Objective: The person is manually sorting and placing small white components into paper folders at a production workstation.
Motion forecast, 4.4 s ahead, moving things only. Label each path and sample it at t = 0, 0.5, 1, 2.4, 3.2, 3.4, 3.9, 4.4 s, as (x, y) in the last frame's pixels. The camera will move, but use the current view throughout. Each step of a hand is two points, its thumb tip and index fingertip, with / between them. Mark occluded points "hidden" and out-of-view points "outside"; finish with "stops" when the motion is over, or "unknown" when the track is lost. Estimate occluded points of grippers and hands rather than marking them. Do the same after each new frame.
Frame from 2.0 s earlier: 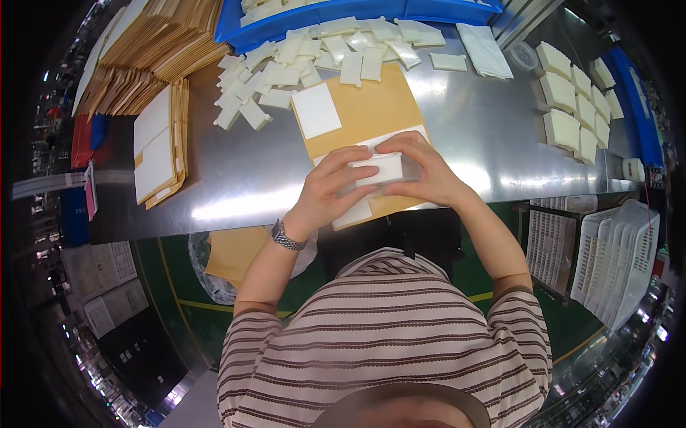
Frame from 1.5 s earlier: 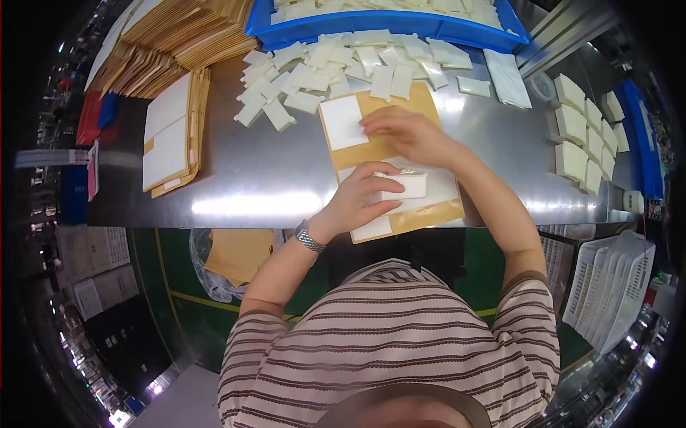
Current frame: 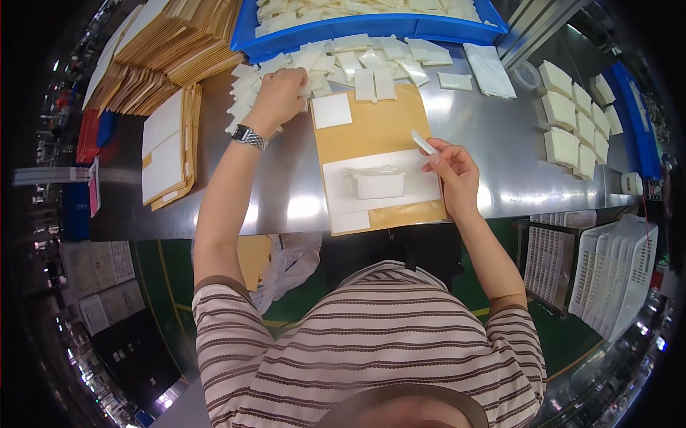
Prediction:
flat white plastic component: hidden (353, 166) (380, 184) stops
white adhesive label: (424, 143) (426, 144) (422, 150) (386, 189) (383, 186) stops
left hand: (294, 96)/(302, 82) (347, 187)/(338, 176) (372, 203)/(375, 191) (370, 202)/(364, 166) unknown
right hand: (432, 157)/(437, 157) (436, 155)/(439, 159) (431, 162)/(432, 157) (394, 204)/(399, 188) (393, 200)/(400, 195) (393, 201)/(401, 196) (393, 199)/(399, 195) (395, 196)/(398, 189)

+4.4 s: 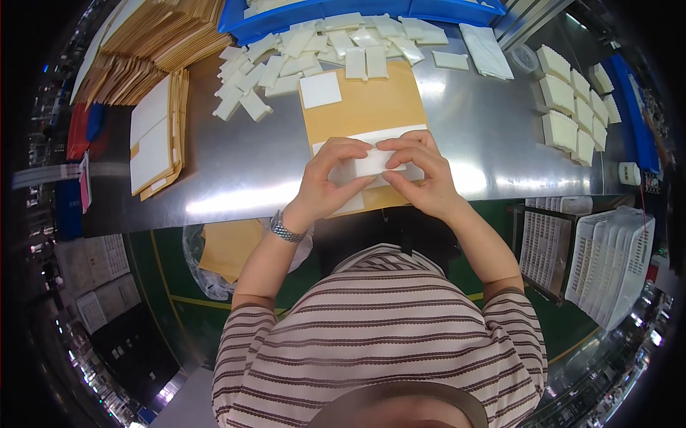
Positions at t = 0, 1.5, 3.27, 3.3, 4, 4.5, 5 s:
stack of white plastic components: (374, 165) (377, 163) (373, 151) (373, 152) (367, 151) (375, 158) (379, 165)
left hand: (367, 180)/(362, 155) (363, 185)/(360, 169) (371, 165)/(369, 142) (374, 165)/(372, 142) (375, 165)/(373, 139) (368, 183)/(371, 163) (371, 181)/(366, 143)
right hand: (389, 177)/(392, 169) (393, 188)/(397, 154) (378, 157)/(372, 130) (372, 158)/(367, 131) (370, 150)/(367, 130) (390, 171)/(378, 138) (389, 170)/(388, 146)

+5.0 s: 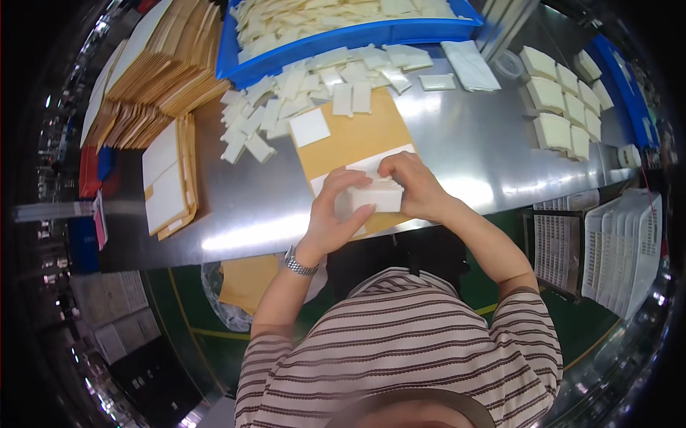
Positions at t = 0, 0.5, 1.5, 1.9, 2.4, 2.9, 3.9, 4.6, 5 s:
stack of white plastic components: (376, 195) (464, 171) (469, 163) (509, 133) (516, 135) stops
flat white plastic component: (342, 100) (342, 100) (342, 100) (342, 100) (342, 100) (342, 100) (328, 104) (361, 204) (366, 203)
white adhesive label: (312, 135) (312, 135) (312, 135) (312, 135) (312, 135) (316, 141) (401, 146) (380, 181) (377, 197)
left hand: (370, 210)/(361, 175) (445, 194)/(469, 158) (447, 183)/(472, 149) (430, 186)/(444, 160) (366, 207)/(362, 180) (370, 225)/(368, 198) (335, 101)/(323, 90) (366, 219)/(359, 193) (361, 218)/(355, 187)
right hand: (388, 197)/(384, 175) (490, 187)/(484, 171) (459, 193)/(480, 164) (496, 149)/(526, 133) (422, 150)/(424, 139) (316, 130)/(313, 128) (410, 159)/(412, 163) (395, 191)/(395, 173) (396, 207)/(387, 196)

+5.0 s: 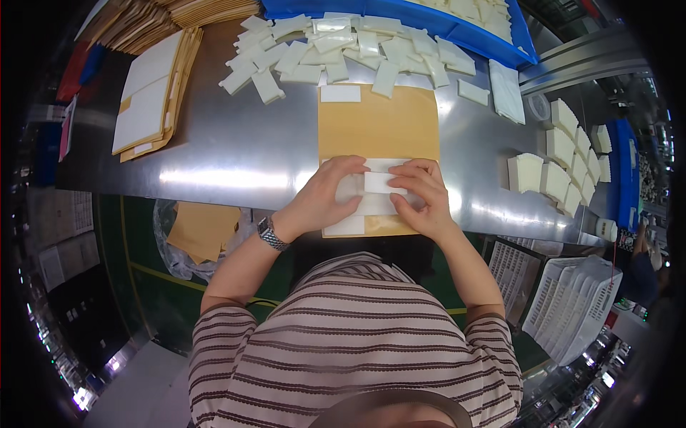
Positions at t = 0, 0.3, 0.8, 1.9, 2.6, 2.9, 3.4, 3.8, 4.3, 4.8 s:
flat white plastic component: (385, 78) (385, 78) (385, 78) (385, 78) (385, 78) (385, 78) (385, 78) (385, 78) (358, 88) (363, 173)
white adhesive label: (341, 93) (341, 93) (341, 93) (341, 93) (341, 93) (341, 93) (339, 85) (435, 79) (440, 146) (423, 144)
left hand: (355, 197)/(363, 164) (356, 199)/(362, 160) (357, 198)/(367, 161) (358, 190)/(374, 172) (357, 188)/(373, 168) (355, 188)/(377, 170) (353, 182)/(372, 166) (365, 125)/(362, 103) (355, 106)/(352, 84) (362, 174)/(359, 160)
right hand: (396, 198)/(392, 184) (392, 199)/(385, 187) (391, 196)/(383, 185) (396, 190)/(395, 169) (388, 188)/(391, 167) (353, 104)/(354, 89) (344, 88)/(335, 72) (446, 78)/(438, 72) (427, 150)/(431, 136) (409, 160)/(423, 156)

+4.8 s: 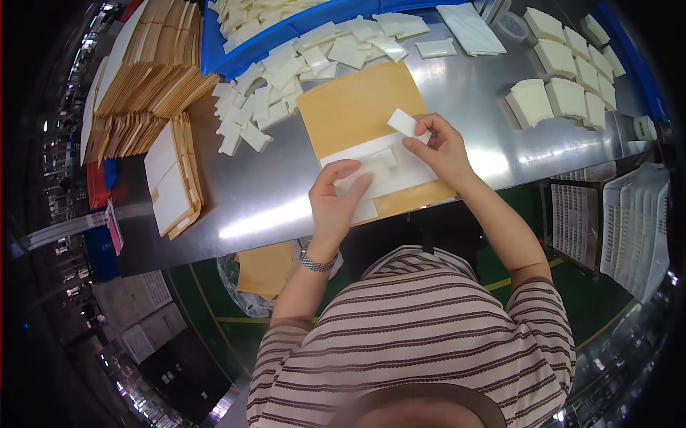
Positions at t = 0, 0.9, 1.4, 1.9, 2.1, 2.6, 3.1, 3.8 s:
flat white plastic component: (362, 177) (375, 164) (371, 166) (373, 164) stops
white adhesive label: (407, 125) (410, 122) (392, 156) (378, 164) stops
left hand: (363, 178)/(356, 166) (374, 179)/(369, 156) (371, 181)/(357, 146) (374, 180)/(356, 144) (374, 180)/(357, 144) (374, 180)/(364, 163) (374, 179)/(368, 156) (374, 179)/(372, 157)
right hand: (406, 145)/(417, 135) (406, 139)/(413, 127) (400, 166)/(397, 144) (386, 176)/(373, 153) (386, 175)/(373, 152) (388, 176)/(375, 153) (399, 167)/(392, 147) (390, 169)/(385, 144)

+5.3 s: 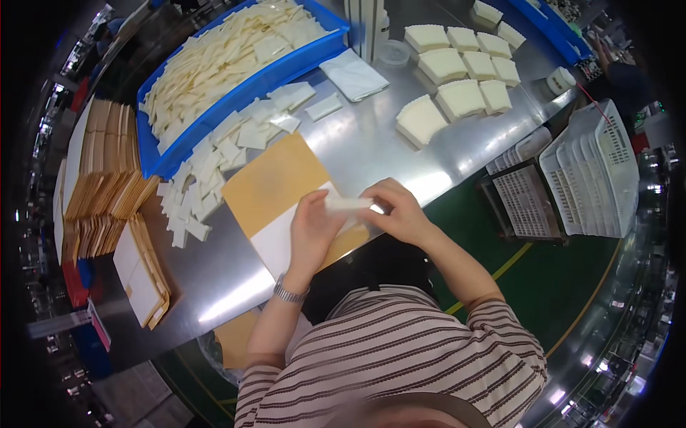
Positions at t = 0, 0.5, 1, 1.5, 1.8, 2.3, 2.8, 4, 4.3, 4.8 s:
yellow paper folder with white band: (293, 205) (293, 205) (293, 205) (293, 205) (293, 205) (293, 205) (293, 205) (293, 205) (287, 225) (318, 238)
stack of white plastic components: (421, 121) (421, 121) (411, 124) (416, 123) (416, 123) (410, 123) (409, 137) (523, 102) stops
flat white plastic component: (349, 204) (391, 153) (397, 141) hidden hidden hidden hidden hidden hidden hidden
left hand: (343, 217)/(327, 190) (393, 146)/(372, 139) (403, 134)/(384, 123) (406, 128)/(393, 116) (405, 127)/(391, 117) (400, 127)/(387, 116) (403, 147)/(386, 134) (325, 224)/(314, 209) (307, 259)/(294, 242) (303, 258)/(300, 234)
right hand: (362, 212)/(364, 198) (395, 172)/(405, 164) (415, 136)/(426, 119) (419, 133)/(432, 120) (423, 130)/(436, 118) (394, 158)/(419, 110) (398, 167)/(410, 125) (508, 113)/(534, 105) (508, 130)/(518, 123) (329, 221)/(308, 204)

